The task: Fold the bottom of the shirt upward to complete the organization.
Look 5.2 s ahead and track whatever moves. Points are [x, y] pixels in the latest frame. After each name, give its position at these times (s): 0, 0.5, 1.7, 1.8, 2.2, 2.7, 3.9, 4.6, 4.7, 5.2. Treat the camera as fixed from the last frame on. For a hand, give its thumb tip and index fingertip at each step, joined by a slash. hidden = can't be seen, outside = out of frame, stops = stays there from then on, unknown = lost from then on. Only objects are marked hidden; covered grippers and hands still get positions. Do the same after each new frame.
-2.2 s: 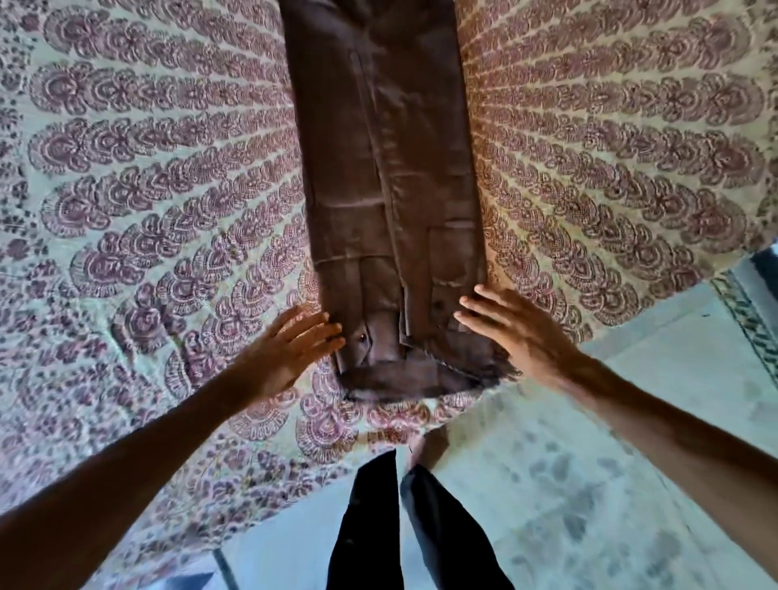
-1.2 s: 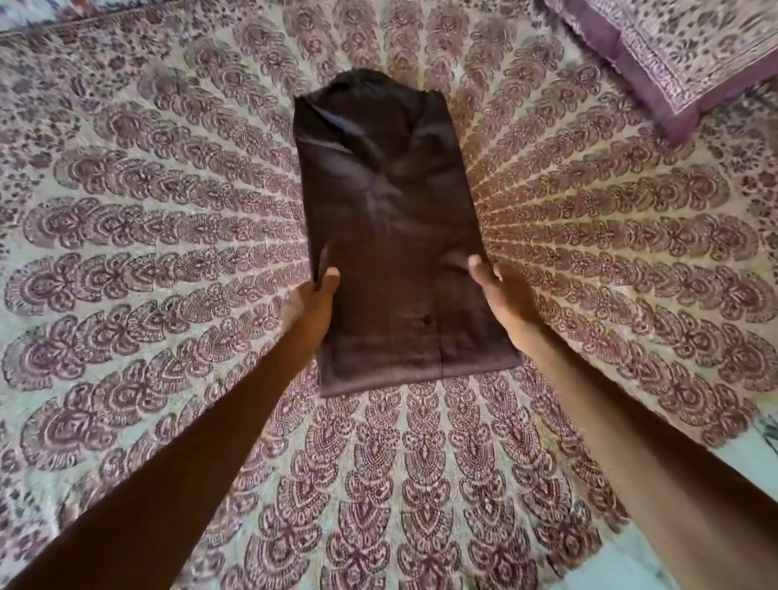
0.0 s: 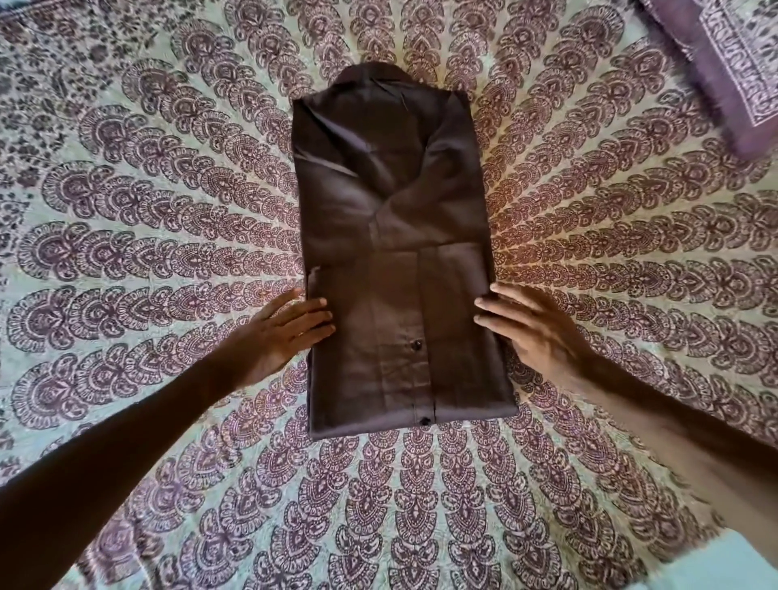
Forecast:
dark brown button-up shirt: [399, 253] [388, 177] [389, 167] [387, 169] [387, 174] [388, 186] [402, 329] [334, 394] [342, 389] [335, 379]
left hand: [291, 337]/[328, 318] [300, 207]/[310, 205] [299, 170]/[288, 187] [298, 152]/[286, 169] [302, 124]/[294, 145] [308, 124]/[302, 127] [287, 375]/[291, 361] [227, 388]/[219, 402] [222, 391]/[204, 396] [191, 356]/[187, 359]
right hand: [514, 326]/[480, 312] [475, 187]/[475, 193] [471, 161]/[486, 158] [469, 144]/[482, 149] [465, 114]/[477, 128] [459, 146]/[457, 124] [260, 389]/[269, 367] [385, 346]/[393, 327] [411, 336]/[431, 328] [384, 282]/[386, 281]

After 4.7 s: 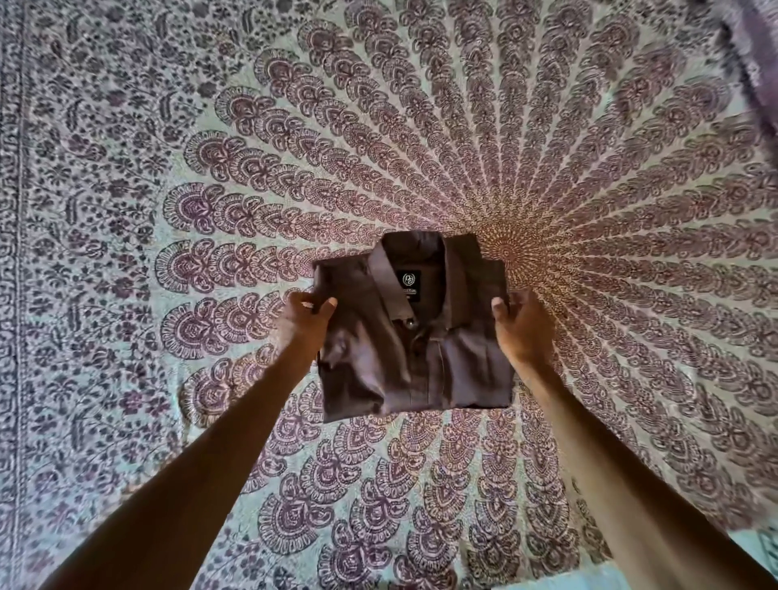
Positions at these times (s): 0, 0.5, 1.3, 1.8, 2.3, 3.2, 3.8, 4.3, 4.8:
dark brown button-up shirt: [413, 335] [409, 323] [402, 318] [401, 318] [400, 319] [411, 317] [411, 315] stops
left hand: [333, 301]/[313, 302] [318, 265]/[310, 268] [313, 274]/[309, 284] [301, 329]/[309, 332] [316, 370]/[325, 359] [331, 336]/[334, 352] [326, 342]/[327, 351] [308, 346]/[317, 357] [327, 346]/[319, 366]
right hand: [496, 300]/[510, 300] [487, 250]/[486, 251] [486, 272]/[487, 277] [507, 320]/[502, 319] [499, 354]/[491, 342] [505, 309]/[504, 324] [498, 341]/[497, 339] [502, 324]/[499, 330] [511, 321]/[510, 329]

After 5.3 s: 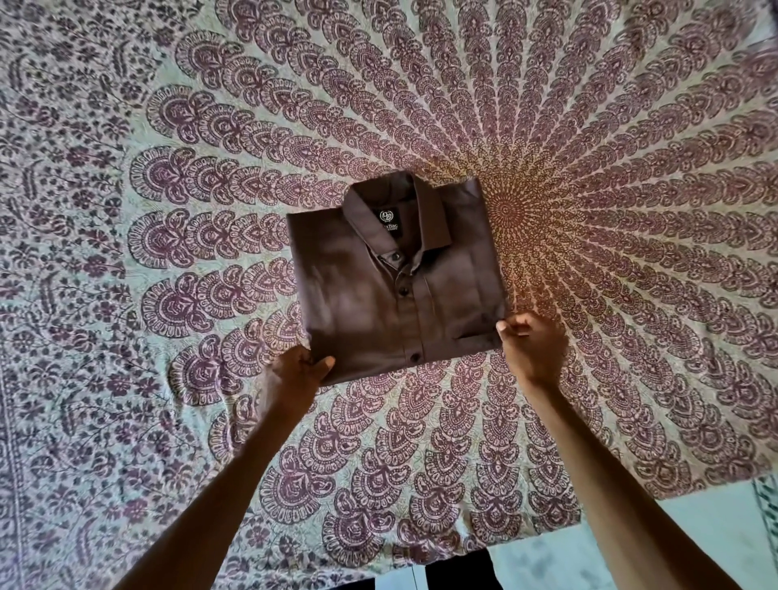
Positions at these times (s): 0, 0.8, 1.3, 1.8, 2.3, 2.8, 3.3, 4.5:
dark brown button-up shirt: [399, 280] [402, 287] [352, 379] [157, 538] outside [32, 566] [25, 573] [35, 565]
left hand: [329, 359]/[311, 373] [321, 255]/[310, 271] [262, 343]/[258, 345] [12, 527]/[42, 509] outside outside outside outside
right hand: [503, 323]/[504, 326] [473, 243]/[480, 273] [431, 340]/[440, 379] [227, 501]/[237, 526] [32, 566]/[47, 581] [81, 531]/[110, 536] [86, 572]/[105, 570] [58, 540]/[92, 482]

